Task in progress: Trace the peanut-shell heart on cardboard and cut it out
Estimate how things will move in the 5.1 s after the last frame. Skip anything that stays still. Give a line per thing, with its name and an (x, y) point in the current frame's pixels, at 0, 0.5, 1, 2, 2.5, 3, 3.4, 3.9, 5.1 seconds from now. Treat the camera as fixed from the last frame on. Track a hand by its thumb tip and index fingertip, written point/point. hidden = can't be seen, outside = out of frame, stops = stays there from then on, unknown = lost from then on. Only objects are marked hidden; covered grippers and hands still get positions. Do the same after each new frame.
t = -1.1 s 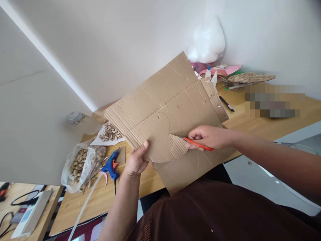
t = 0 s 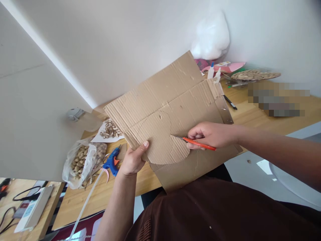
brown cardboard sheet with heart outline: (171, 123) (173, 124) (173, 123) (169, 123) (170, 124) (172, 123) (170, 121) (168, 126) (164, 115)
red-handled scissors: (197, 143) (196, 143) (195, 143) (198, 142) (195, 142) (196, 141) (190, 141) (200, 150) (194, 163)
left hand: (148, 142)/(147, 134) (150, 141)/(149, 134) (150, 140)/(149, 133) (151, 143)/(151, 134) (153, 144)/(154, 136) (153, 144)/(153, 136) (154, 143)/(153, 134) (147, 138)/(144, 133) (140, 148)/(136, 141)
right hand: (186, 149)/(201, 147) (186, 148)/(201, 147) (187, 147)/(201, 147) (188, 138)/(198, 154) (183, 138)/(192, 152) (185, 136)/(193, 155) (181, 134)/(187, 151) (192, 145)/(196, 157) (182, 162)/(187, 164)

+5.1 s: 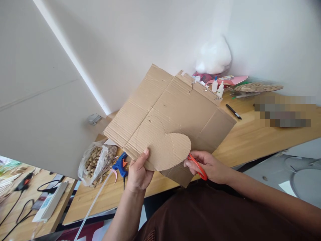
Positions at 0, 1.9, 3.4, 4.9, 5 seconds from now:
brown cardboard sheet with heart outline: (170, 122) (166, 99) (169, 104) (173, 102) (174, 102)
left hand: (148, 149)/(145, 144) (146, 156)/(144, 148) (152, 151)/(150, 142) (157, 149)/(156, 141) (156, 148)/(156, 141)

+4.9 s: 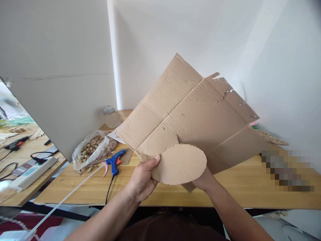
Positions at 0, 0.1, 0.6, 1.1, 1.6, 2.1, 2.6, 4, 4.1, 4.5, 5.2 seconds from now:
brown cardboard sheet with heart outline: (188, 122) (189, 122) (189, 119) (194, 120) (171, 126) (179, 157) (178, 155) (175, 153) (175, 154) (173, 147) (170, 148)
red-handled scissors: hidden hidden hidden hidden (183, 202) (189, 164) (189, 163) (180, 167) (181, 167) (180, 166) (181, 173)
left hand: (160, 158)/(160, 151) (160, 157)/(160, 151) (160, 158)/(161, 152) (157, 157)/(160, 152) (140, 136)/(137, 130) (159, 152)/(157, 148) (158, 151)/(156, 148) (145, 150)/(154, 151) (145, 151)/(153, 151) (139, 150)/(148, 148) (140, 164)/(143, 155)

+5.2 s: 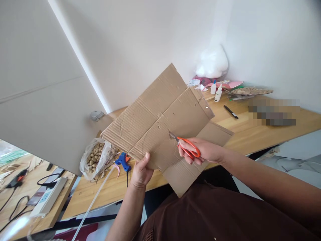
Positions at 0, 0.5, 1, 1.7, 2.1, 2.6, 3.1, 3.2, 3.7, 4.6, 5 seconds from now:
brown cardboard sheet with heart outline: (171, 129) (168, 127) (171, 128) (171, 126) (173, 128) (175, 129) (176, 131) (176, 132) stops
red-handled scissors: (187, 146) (185, 152) (190, 152) (194, 152) (194, 150) (193, 152) (193, 154) (194, 153) (200, 155) (199, 151) (198, 151)
left hand: (148, 152)/(147, 144) (142, 156)/(139, 144) (144, 151)/(138, 142) (146, 155)/(140, 146) (150, 155)/(143, 145) (150, 155)/(144, 145) (152, 154)/(146, 146) (152, 154)/(147, 146) (151, 154)/(146, 146) (154, 155)/(149, 145) (156, 157)/(149, 146)
right hand: (179, 140)/(183, 155) (177, 154)/(186, 160) (181, 147)/(185, 161) (184, 145)/(188, 160) (182, 146)/(193, 157) (182, 149)/(195, 158) (183, 155)/(195, 159) (184, 152)/(194, 159) (190, 148)/(196, 165) (189, 155)/(201, 157) (189, 149)/(200, 157)

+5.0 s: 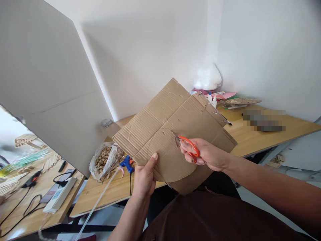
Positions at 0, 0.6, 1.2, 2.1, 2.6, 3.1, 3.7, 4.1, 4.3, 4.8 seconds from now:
brown cardboard sheet with heart outline: (176, 135) (177, 136) (179, 134) (181, 133) (182, 133) (182, 135) (184, 135) stops
red-handled scissors: (188, 146) (188, 148) (191, 148) (196, 144) (197, 146) (198, 145) (199, 145) (204, 152) (204, 154) (201, 154)
left hand: (156, 153)/(151, 146) (157, 154)/(152, 146) (157, 153)/(153, 147) (159, 152)/(155, 146) (159, 151)/(156, 148) (159, 151)/(157, 148) (162, 154)/(159, 147) stops
right hand: (180, 143)/(190, 152) (179, 144)/(192, 153) (182, 141)/(188, 154) (190, 147)/(197, 150) (189, 147)/(198, 150) (189, 147)/(194, 153) (190, 143)/(193, 152) (195, 150)/(198, 159) (194, 151)/(198, 159) (192, 152)/(198, 159)

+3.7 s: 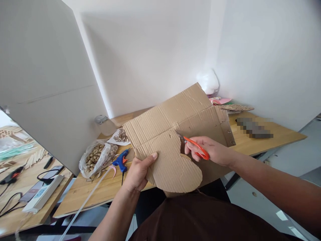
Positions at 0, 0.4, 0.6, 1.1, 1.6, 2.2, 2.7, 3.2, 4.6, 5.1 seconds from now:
brown cardboard sheet with heart outline: (181, 137) (183, 138) (183, 139) (182, 138) (182, 138) (182, 138) (182, 139) (183, 141) (185, 145) (184, 145)
red-handled scissors: (195, 147) (199, 154) (199, 156) (196, 155) (195, 156) (194, 156) (197, 152) (197, 152) (199, 156) (200, 157)
left hand: (157, 154)/(155, 147) (158, 155)/(156, 148) (158, 155)/(156, 147) (158, 156)/(156, 147) (160, 156)/(158, 150) (159, 156)/(157, 149) (157, 156)/(156, 150) (158, 156)/(158, 152) (159, 158)/(160, 154) (159, 159)/(160, 154)
right hand: (186, 145)/(188, 154) (191, 151)/(192, 161) (190, 152)/(193, 161) (188, 153)/(192, 161) (187, 152)/(196, 161) (187, 153)/(197, 162) (188, 150)/(192, 158) (189, 152)/(198, 159) (190, 156)/(195, 163) (191, 156)/(195, 163)

